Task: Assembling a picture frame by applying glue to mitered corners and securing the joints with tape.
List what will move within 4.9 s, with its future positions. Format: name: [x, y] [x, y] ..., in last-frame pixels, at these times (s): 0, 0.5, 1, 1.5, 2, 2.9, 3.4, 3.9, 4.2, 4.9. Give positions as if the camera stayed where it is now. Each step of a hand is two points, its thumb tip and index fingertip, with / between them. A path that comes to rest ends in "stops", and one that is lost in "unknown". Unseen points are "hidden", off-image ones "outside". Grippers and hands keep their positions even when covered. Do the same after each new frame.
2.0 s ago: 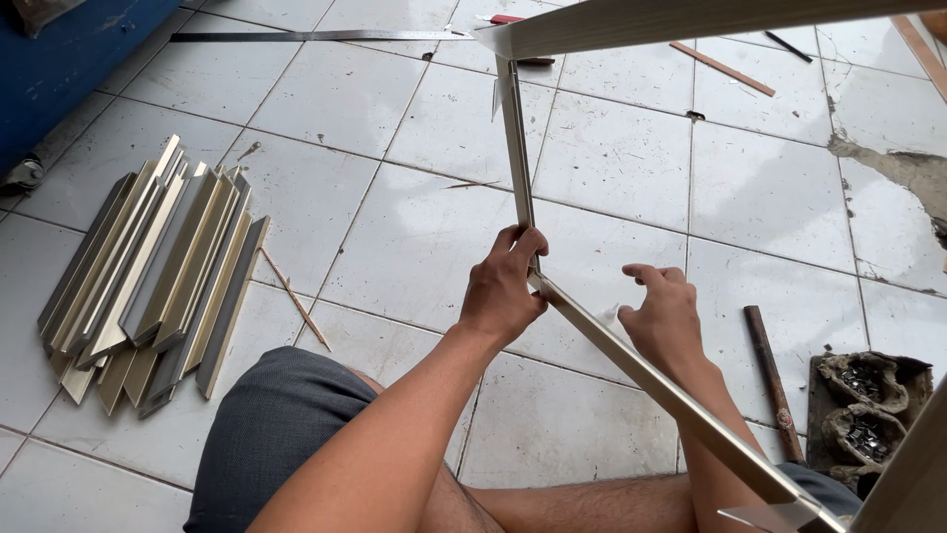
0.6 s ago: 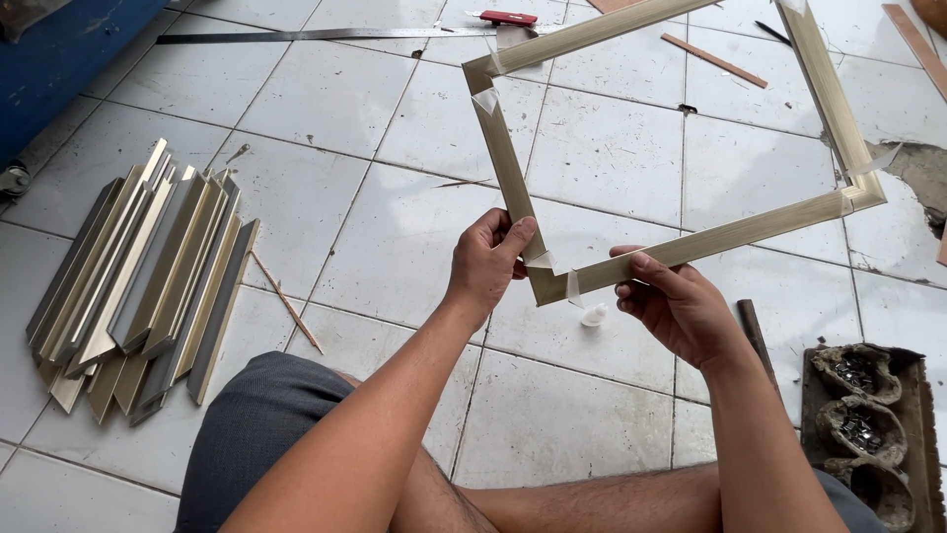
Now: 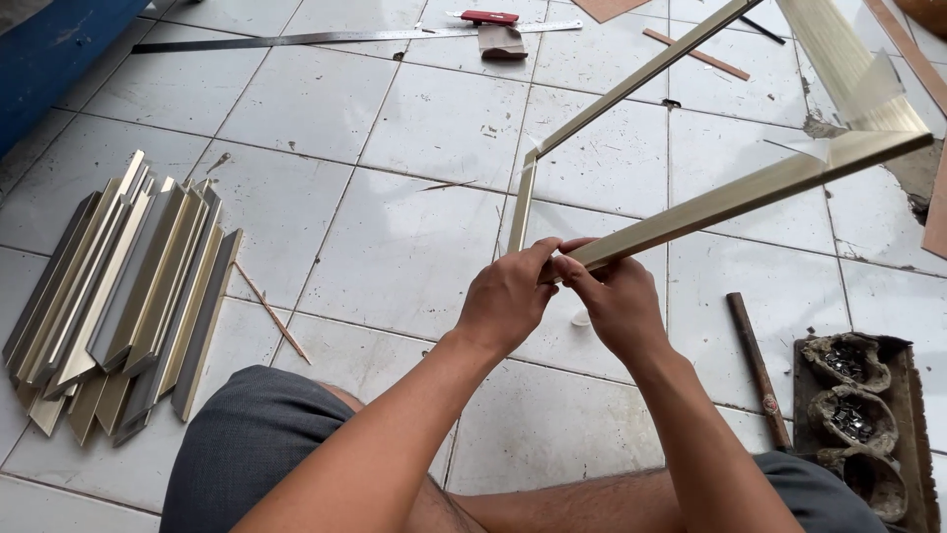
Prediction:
gold rectangular picture frame: [703, 133] [580, 119] [473, 179] [476, 193] stops
small white glue bottle: [582, 318] [582, 318] [579, 302] [556, 305] [555, 304] [555, 300] [556, 302] [555, 303] [592, 277] [595, 313]
left hand: [546, 285]/[558, 245] [523, 247]/[524, 217] [486, 247]/[471, 234] [483, 257]/[468, 253] stops
right hand: [552, 259]/[560, 247] [624, 320]/[629, 277] [573, 305]/[572, 302] [549, 326]/[554, 319] [539, 319]/[549, 313] [535, 317]/[549, 312] [536, 319]/[553, 315] [536, 318]/[552, 314] [595, 290]/[588, 290] [605, 329]/[591, 308]

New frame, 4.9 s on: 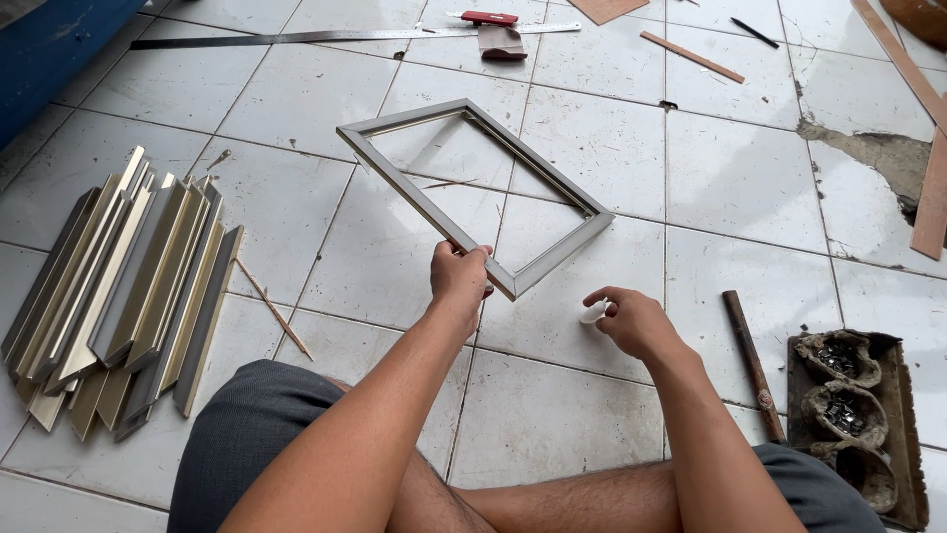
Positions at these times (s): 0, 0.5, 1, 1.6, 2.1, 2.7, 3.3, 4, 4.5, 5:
gold rectangular picture frame: [476, 191] [481, 191] [499, 148] [688, 129] [643, 131] [609, 202] [548, 221] [558, 198] [579, 172] [596, 150]
left hand: [488, 252]/[464, 246] [493, 254]/[470, 249] [508, 249]/[493, 231] [528, 218]/[521, 221] [496, 203]/[508, 214] [567, 240]/[566, 236] [400, 185]/[434, 201] [526, 223]/[546, 228] [444, 193]/[473, 210] [442, 171]/[485, 200]
right hand: [604, 327]/[591, 306] [576, 255]/[568, 307] [537, 282]/[543, 337] [588, 250]/[580, 248] [603, 245]/[582, 237] [643, 246]/[619, 229] [707, 229]/[659, 224] [563, 249]/[553, 229] [638, 225]/[600, 228] [655, 220]/[624, 236]

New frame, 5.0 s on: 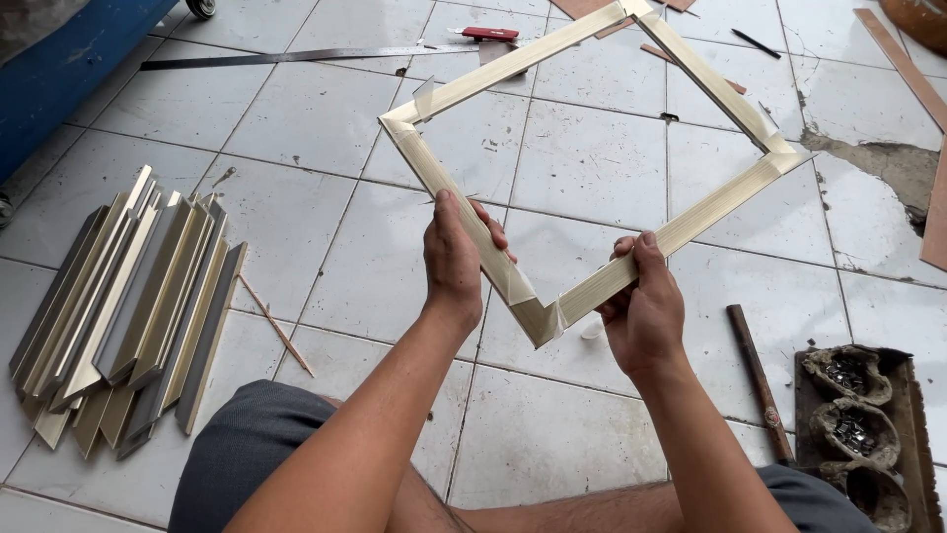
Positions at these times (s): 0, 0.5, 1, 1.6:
gold rectangular picture frame: [592, 166] [725, 116] [699, 114] [717, 216]
left hand: [438, 190]/[482, 217] [509, 249]/[514, 171] [504, 228]/[499, 199] [529, 308]/[529, 218]
right hand: [653, 235]/[622, 251] [641, 246]/[617, 235] [621, 257]/[597, 241] [540, 306]/[533, 289]

